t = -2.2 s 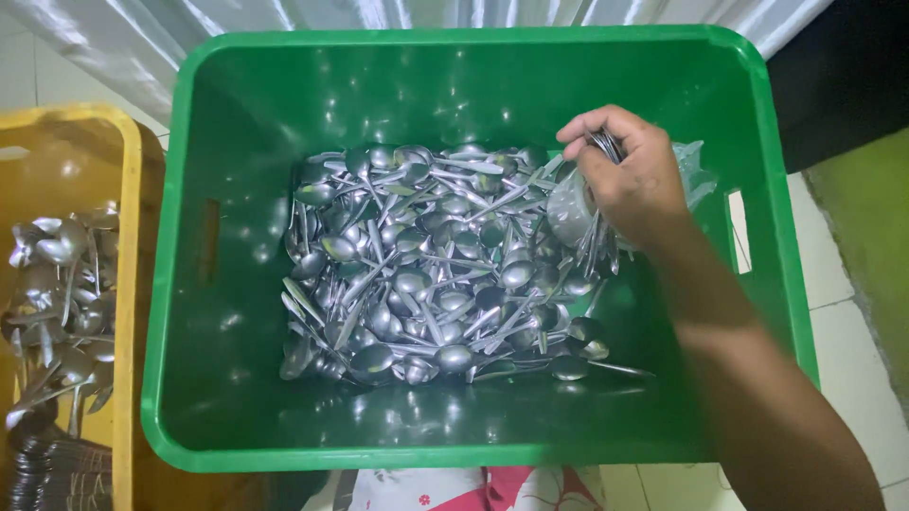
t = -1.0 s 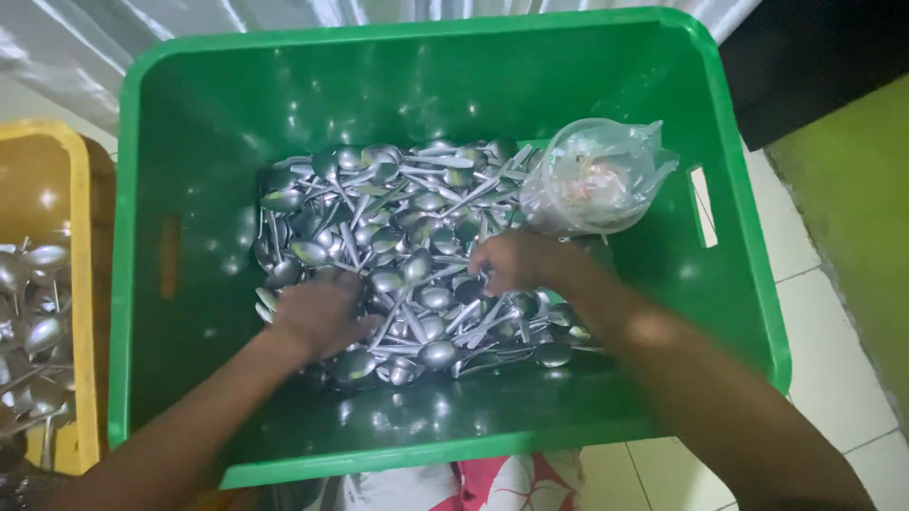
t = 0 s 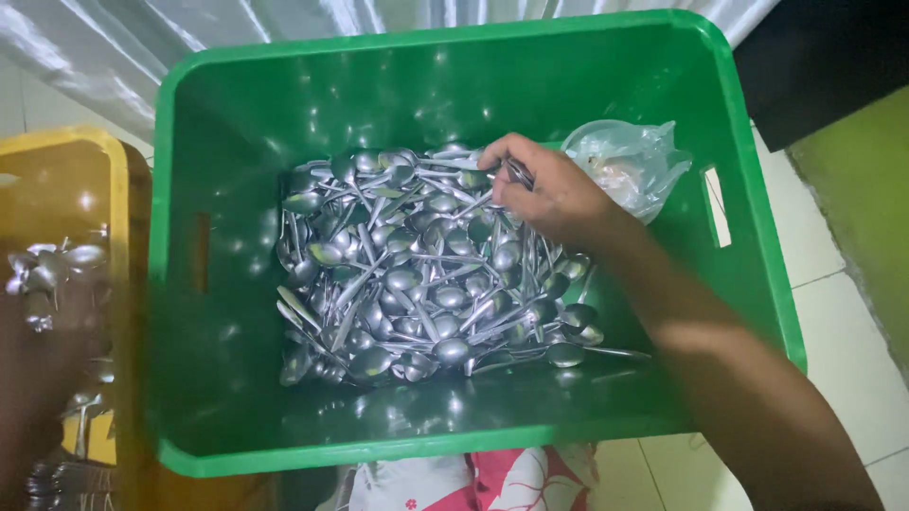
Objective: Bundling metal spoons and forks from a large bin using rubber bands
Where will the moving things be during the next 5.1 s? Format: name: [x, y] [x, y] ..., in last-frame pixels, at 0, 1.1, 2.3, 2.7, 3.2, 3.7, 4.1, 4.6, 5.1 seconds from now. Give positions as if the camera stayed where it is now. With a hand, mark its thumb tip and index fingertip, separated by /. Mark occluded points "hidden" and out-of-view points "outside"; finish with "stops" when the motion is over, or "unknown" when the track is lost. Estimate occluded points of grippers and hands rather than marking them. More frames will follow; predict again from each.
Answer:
stacked bunch of metal spoons: [531, 220] [539, 203] [596, 182] [550, 225] [516, 273] [217, 185] [516, 206] [540, 204] [492, 214]
metal spoon: hidden hidden hidden [422, 195] [396, 170] outside hidden hidden hidden
metal spoon: hidden hidden hidden [417, 171] [399, 162] [425, 164] [447, 166] [402, 220] hidden
left hand: [148, 288]/[123, 275] [382, 195]/[366, 201] [498, 291]/[488, 298] [434, 220]/[421, 240] [428, 207]/[423, 199] [412, 243]/[414, 250] [439, 218]/[443, 205] [403, 197]/[416, 190] [425, 215]/[433, 223]
right hand: [499, 193]/[483, 165] [511, 136]/[516, 121] [599, 101]/[612, 68] [502, 153]/[511, 128] [455, 221]/[464, 215] [46, 108]/[113, 72] [467, 120]/[497, 103] [530, 131]/[540, 110] [487, 149]/[492, 129]

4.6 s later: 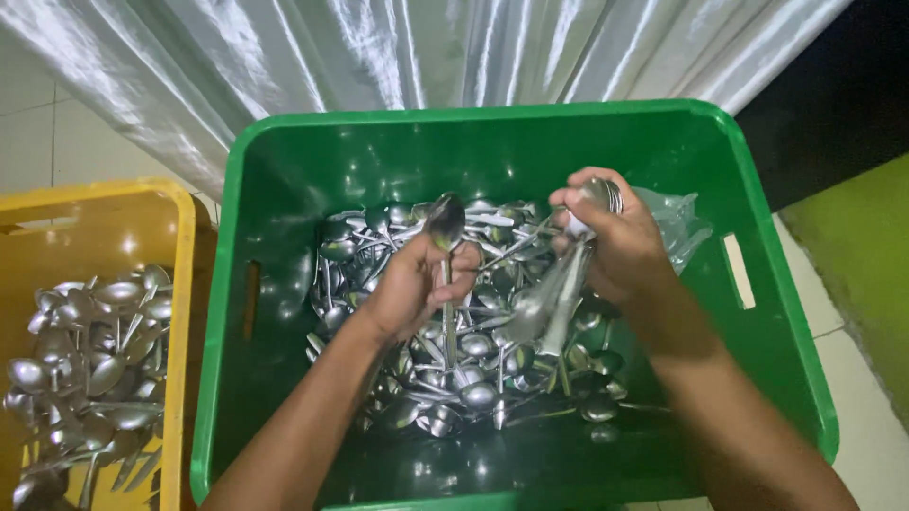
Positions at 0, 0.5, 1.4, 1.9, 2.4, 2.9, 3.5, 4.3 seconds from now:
stacked bunch of metal spoons: [575, 258] [533, 267] [583, 256] [561, 258] [586, 250] [569, 262] [583, 240] [587, 265]
metal spoon: hidden hidden [456, 247] [529, 245] hidden hidden hidden hidden
left hand: [448, 249]/[459, 243] [465, 265]/[469, 271] [477, 247]/[469, 242] [514, 289]/[525, 272] [430, 334]/[426, 334] [407, 195]/[407, 208] [423, 329]/[419, 294] [411, 280]/[410, 282]
right hand: [568, 193]/[575, 174] [530, 209]/[533, 191] [579, 186]/[591, 169] [557, 189]/[566, 187] [597, 184]/[612, 165] [547, 190]/[567, 189] [626, 194]/[643, 158] [570, 189]/[577, 170]

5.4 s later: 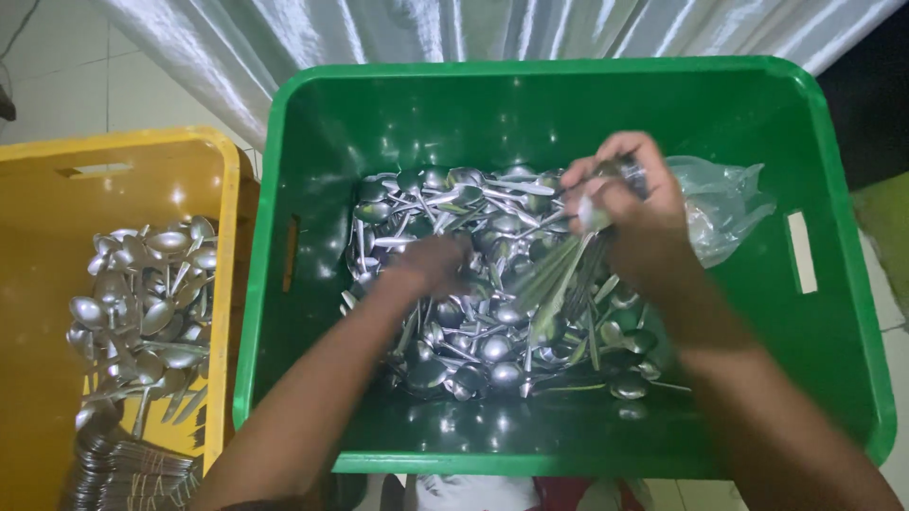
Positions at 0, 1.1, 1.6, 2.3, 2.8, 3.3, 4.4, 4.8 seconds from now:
stacked bunch of metal spoons: [585, 248] [573, 261] [622, 228] [593, 252] [627, 225] [606, 243] [649, 213] [635, 233]
metal spoon: hidden hidden hidden hidden [495, 242] [535, 242] [665, 209] hidden
left hand: [466, 291]/[464, 263] [532, 246]/[530, 203] [412, 264]/[411, 267] [508, 218]/[528, 194] [504, 269]/[496, 265] [501, 198]/[508, 197] [509, 253]/[495, 237] [525, 197]/[521, 201]
right hand: [585, 181]/[597, 154] [566, 194]/[574, 172] [635, 156]/[637, 123] [580, 189]/[579, 166] [624, 175]/[625, 122] [584, 197]/[586, 171] [678, 151]/[691, 107] [610, 185]/[614, 157]

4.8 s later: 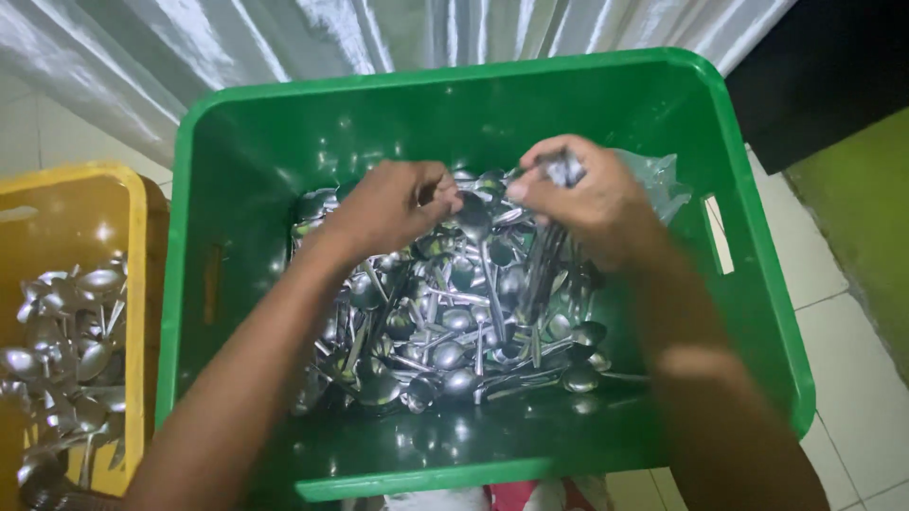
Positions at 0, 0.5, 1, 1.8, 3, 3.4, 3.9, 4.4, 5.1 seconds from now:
stacked bunch of metal spoons: [551, 234] [574, 207] [584, 211] [558, 236] [567, 233] [507, 272] [510, 271] [561, 220] [557, 215]
metal spoon: hidden hidden [391, 203] [577, 240] hidden hidden hidden hidden hidden
metal spoon: hidden hidden hidden hidden [437, 237] [454, 288] [481, 289] [582, 217] hidden
left hand: [451, 206]/[449, 209] [477, 250]/[466, 258] [381, 211]/[378, 207] [438, 239]/[424, 226] [426, 198]/[424, 197] [474, 220]/[448, 220] [481, 191]/[458, 175] [420, 274]/[412, 279] [422, 252]/[413, 239]
right hand: [521, 190]/[527, 163] [605, 140]/[603, 103] [584, 122]/[590, 99] [570, 161]/[558, 119] [537, 162]/[545, 130] [467, 242]/[471, 201] [469, 238]/[472, 193] [557, 163]/[558, 106] [541, 153]/[557, 128]

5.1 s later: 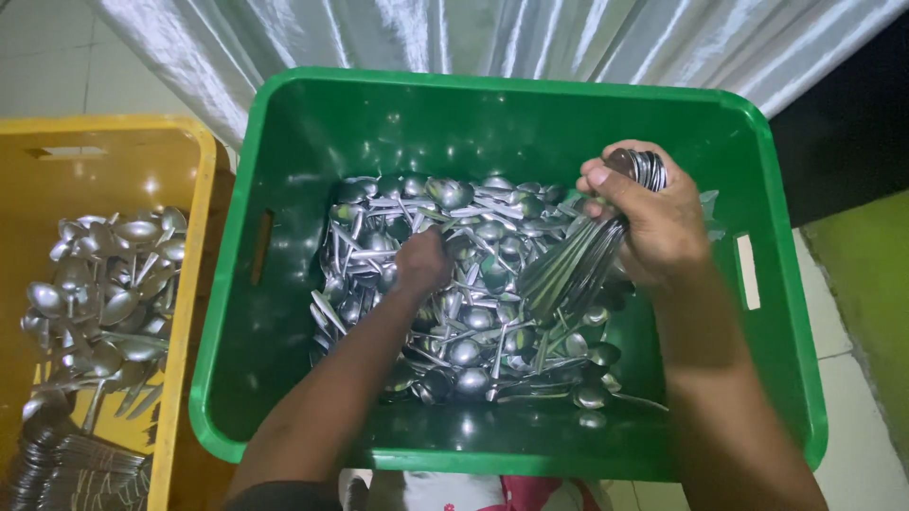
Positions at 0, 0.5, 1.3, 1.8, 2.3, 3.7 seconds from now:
stacked bunch of metal spoons: [599, 234] [594, 245] [579, 253] [564, 244] [604, 230] [594, 235]
metal spoon: hidden hidden hidden [505, 212] [597, 209] hidden
left hand: [445, 254]/[436, 239] [446, 168]/[448, 159] [401, 265]/[402, 253] [512, 228]/[504, 214] [461, 232]/[450, 235] [473, 254]/[483, 239]
right hand: [594, 172]/[611, 150] [578, 174]/[588, 154] [573, 191]/[576, 157] [545, 180]/[569, 167] [615, 172]/[632, 127] [611, 186]/[616, 146]

